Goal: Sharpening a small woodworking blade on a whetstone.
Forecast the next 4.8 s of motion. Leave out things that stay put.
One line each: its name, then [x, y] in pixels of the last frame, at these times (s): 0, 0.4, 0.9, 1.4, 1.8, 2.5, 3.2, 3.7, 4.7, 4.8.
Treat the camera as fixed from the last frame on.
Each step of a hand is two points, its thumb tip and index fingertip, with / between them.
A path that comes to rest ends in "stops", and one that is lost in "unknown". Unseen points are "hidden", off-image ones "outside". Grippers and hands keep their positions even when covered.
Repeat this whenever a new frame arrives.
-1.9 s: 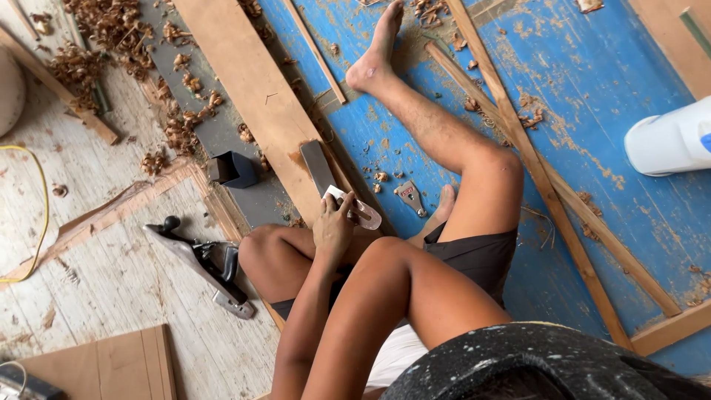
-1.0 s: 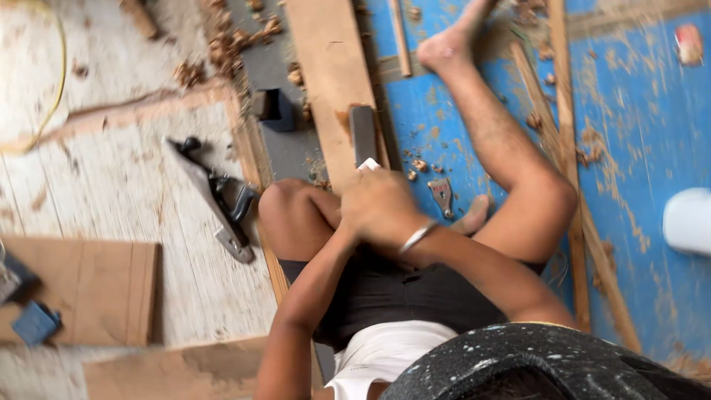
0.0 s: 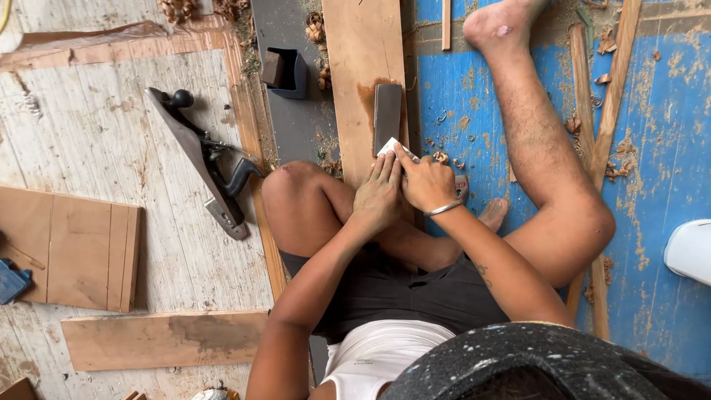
slotted steel plane blade: [398, 154] [396, 108] [391, 101] [386, 121] [390, 99] [394, 172] [396, 105] [397, 100] [399, 100] [393, 120]
left hand: [397, 196]/[395, 159] [403, 159]/[397, 110] [402, 163]/[393, 107] [396, 175]/[388, 130] [408, 160]/[392, 98] [400, 214]/[392, 175] [408, 160]/[398, 104] [415, 158]/[399, 101] [409, 162]/[402, 102] [402, 169]/[394, 126]
right hand: [405, 173]/[396, 143] [413, 126]/[402, 99] [408, 120]/[397, 94] [406, 140]/[394, 115] [405, 121]/[396, 99] [412, 182]/[397, 153] [413, 128]/[401, 99] [413, 116]/[404, 94] [415, 119]/[404, 94] [413, 142]/[400, 116]

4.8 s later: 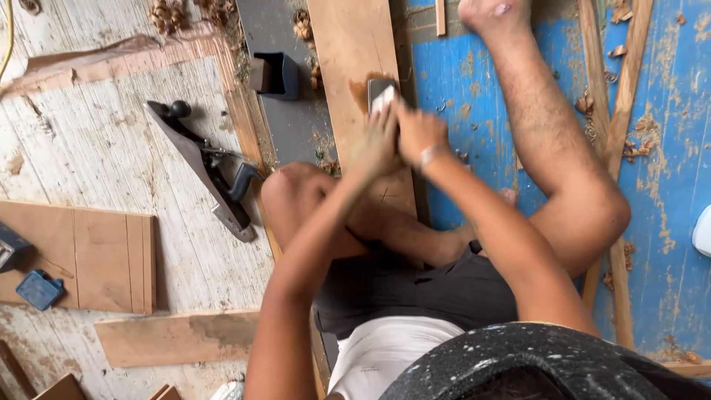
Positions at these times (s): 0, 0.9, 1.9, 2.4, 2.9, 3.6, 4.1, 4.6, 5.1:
slotted steel plane blade: [389, 103] [393, 81] [383, 85] [381, 92] [382, 96] [389, 156] [386, 156] [388, 153] [387, 147]
left hand: [402, 155]/[390, 110] [404, 139]/[395, 81] [406, 149]/[388, 79] [403, 152]/[381, 95] [399, 150]/[385, 99] [399, 202]/[387, 160] [393, 189]/[385, 155] [398, 197]/[388, 157] [397, 190]/[388, 151]
right hand: [411, 127]/[396, 99] [411, 107]/[398, 77] [401, 112]/[388, 84] [398, 114]/[385, 89] [399, 114]/[388, 93] [407, 169]/[392, 143] [405, 175]/[389, 148] [406, 172]/[391, 140] [409, 169]/[393, 141]

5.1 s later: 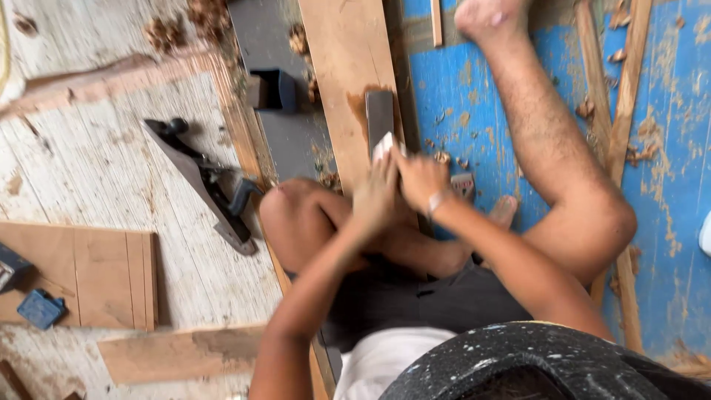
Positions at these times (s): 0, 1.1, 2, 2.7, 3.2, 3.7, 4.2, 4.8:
slotted steel plane blade: [389, 149] [391, 93] [388, 133] [386, 87] [387, 90] [388, 84] [378, 95] [394, 141]
left hand: [400, 192]/[390, 153] [409, 157]/[392, 95] [395, 182]/[386, 135] [403, 147]/[388, 87] [411, 150]/[387, 85] [405, 139]/[390, 84] [411, 159]/[383, 89] [398, 181]/[394, 146]
right hand: [411, 170]/[395, 142] [411, 116]/[396, 87] [406, 155]/[390, 131] [400, 103]/[389, 83] [402, 114]/[391, 95] [405, 104]/[395, 79] [396, 112]/[387, 92] [412, 168]/[399, 133]

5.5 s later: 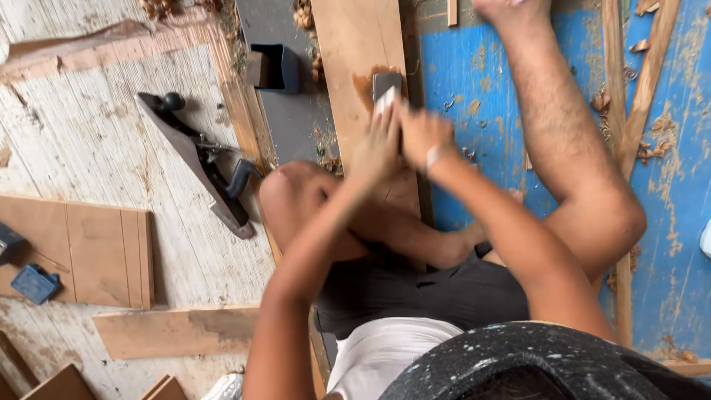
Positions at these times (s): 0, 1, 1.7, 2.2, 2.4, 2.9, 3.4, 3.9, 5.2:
slotted steel plane blade: [392, 103] [448, 170] [444, 135] [443, 162] [444, 173] [447, 164] [436, 150] [438, 176] [439, 178]
left hand: [399, 156]/[392, 110] [436, 146]/[432, 147] [396, 96]/[389, 81] [403, 89]/[395, 73] [402, 85]/[393, 69] [403, 86]/[399, 74] stops
right hand: [414, 128]/[398, 97] [462, 165]/[447, 140] [455, 148]/[423, 132] [461, 168]/[423, 161] [464, 178]/[424, 172] [452, 181]/[427, 156] [458, 158]/[415, 151] [451, 187]/[420, 176] [436, 193]/[425, 169]

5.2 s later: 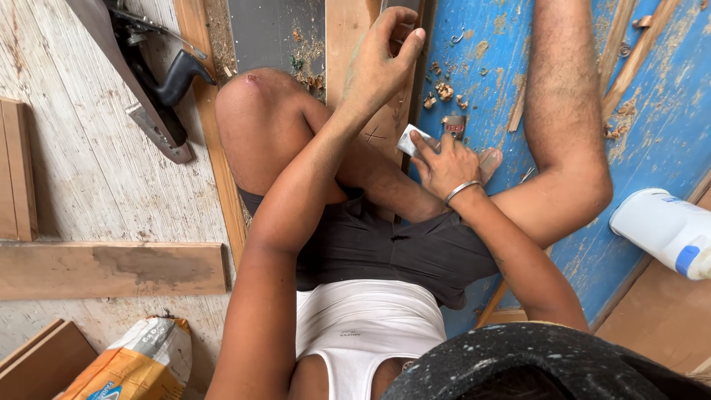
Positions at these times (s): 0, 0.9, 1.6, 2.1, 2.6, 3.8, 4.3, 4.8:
slotted steel plane blade: [423, 146] [425, 110] [425, 131] [412, 122] [389, 163] [419, 141] [389, 171] [438, 156]
left hand: [420, 33]/[414, 15] [421, 40]/[417, 25] [385, 10]/[445, 14] [329, 15]/outside [309, 12]/outside [364, 51]/[429, 58] [338, 43]/[408, 39] [438, 140]/[440, 130]
right hand: [416, 161]/[410, 133] [421, 126]/[409, 98] [410, 148]/[418, 106] [397, 143]/[403, 97] [381, 182]/[373, 147] [396, 153]/[396, 127] [391, 174]/[372, 160] [454, 170]/[436, 138]

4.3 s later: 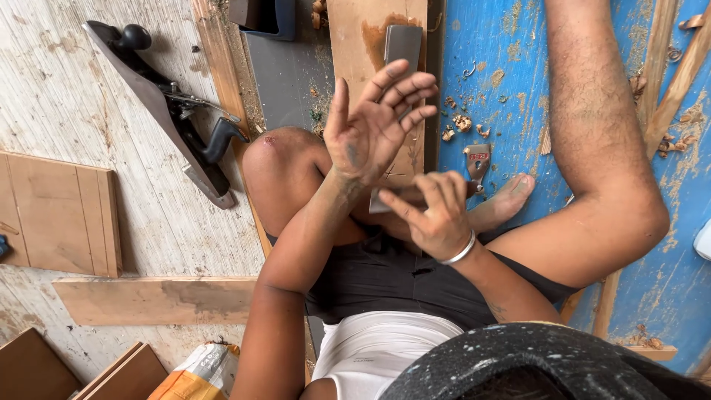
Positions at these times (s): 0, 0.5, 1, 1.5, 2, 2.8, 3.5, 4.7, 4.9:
slotted steel plane blade: [402, 198] [452, 182] [458, 177] [452, 183] [461, 177] [456, 174] [451, 174] [445, 177] [448, 180]
left hand: [338, 83]/[407, 70] [448, 167]/[451, 156] [455, 179]/[451, 162] [452, 148]/[446, 156] [455, 169]/[453, 163] [457, 184]/[468, 164] [455, 180]/[463, 168] [445, 177]/[455, 165] [447, 182]/[456, 167]
right hand: [406, 199]/[382, 190] [472, 194]/[452, 161] [473, 195]/[458, 169] [465, 197]/[443, 172] [475, 199]/[467, 174] [472, 188]/[455, 172] [460, 186]/[446, 173] [458, 201]/[437, 182] [462, 202]/[441, 180]

